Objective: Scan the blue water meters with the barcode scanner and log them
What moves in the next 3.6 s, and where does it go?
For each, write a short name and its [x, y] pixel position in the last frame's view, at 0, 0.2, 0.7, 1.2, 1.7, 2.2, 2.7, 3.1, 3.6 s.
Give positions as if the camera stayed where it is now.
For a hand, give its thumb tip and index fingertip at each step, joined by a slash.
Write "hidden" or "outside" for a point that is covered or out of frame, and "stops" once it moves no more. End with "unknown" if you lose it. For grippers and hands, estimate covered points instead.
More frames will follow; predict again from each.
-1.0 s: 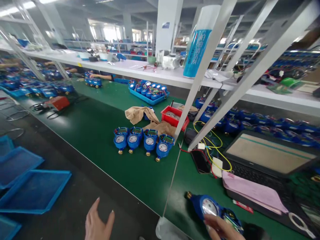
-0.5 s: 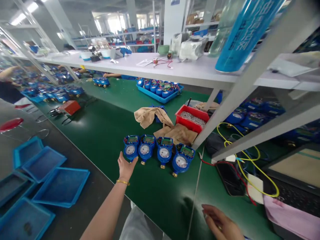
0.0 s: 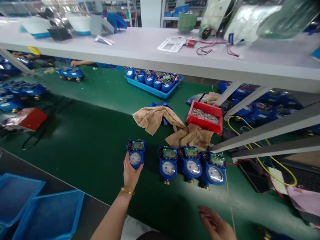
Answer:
blue water meter: [136, 153] [119, 140] [103, 119] stops
large stained tan cloth: [155, 117] [155, 117] [155, 117] [153, 117] [127, 141] [98, 157] [133, 127] [156, 110] [105, 123]
left hand: [140, 163]/[126, 153] [124, 148]/[112, 139] [107, 126]/[96, 118] [145, 124]/[146, 115] [113, 150]/[115, 149] [116, 150]/[109, 142] [143, 120]/[143, 115] [147, 98]/[149, 95] [95, 100]/[88, 95]

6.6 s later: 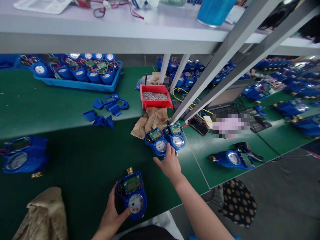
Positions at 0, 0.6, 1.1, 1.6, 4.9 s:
blue water meter: [157, 142] [158, 156] [159, 161] [164, 166] hidden
left hand: [128, 203]/[116, 184] [127, 207]/[115, 187] [123, 159]/[128, 157] unknown
right hand: [156, 158]/[168, 143] [164, 168]/[167, 153] [165, 174]/[168, 159] [172, 177]/[173, 163] unknown

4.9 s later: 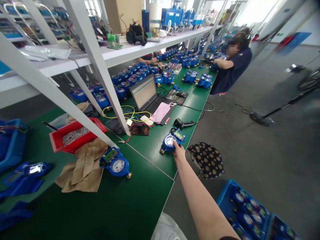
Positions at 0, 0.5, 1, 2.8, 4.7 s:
blue water meter: [115, 163] [115, 163] [112, 174] [88, 200] [88, 200]
blue water meter: hidden [168, 146] [142, 162] [114, 179] [114, 179]
crumpled tan cloth: [83, 167] [83, 167] [83, 167] outside [74, 129]

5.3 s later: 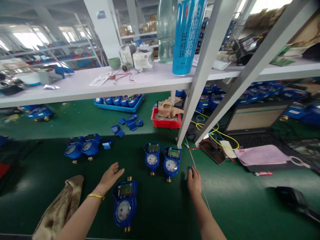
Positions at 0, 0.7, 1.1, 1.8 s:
blue water meter: [153, 156] [153, 152] [154, 148] [156, 148]
blue water meter: [171, 161] [172, 149] [170, 148] [171, 147]
left hand: [122, 170]/[118, 164] [155, 160]/[150, 151] [156, 155]/[147, 146] [77, 209]/[71, 201]
right hand: [190, 171]/[191, 167] [169, 157]/[177, 152] [170, 153]/[174, 150] [169, 196]/[170, 198]

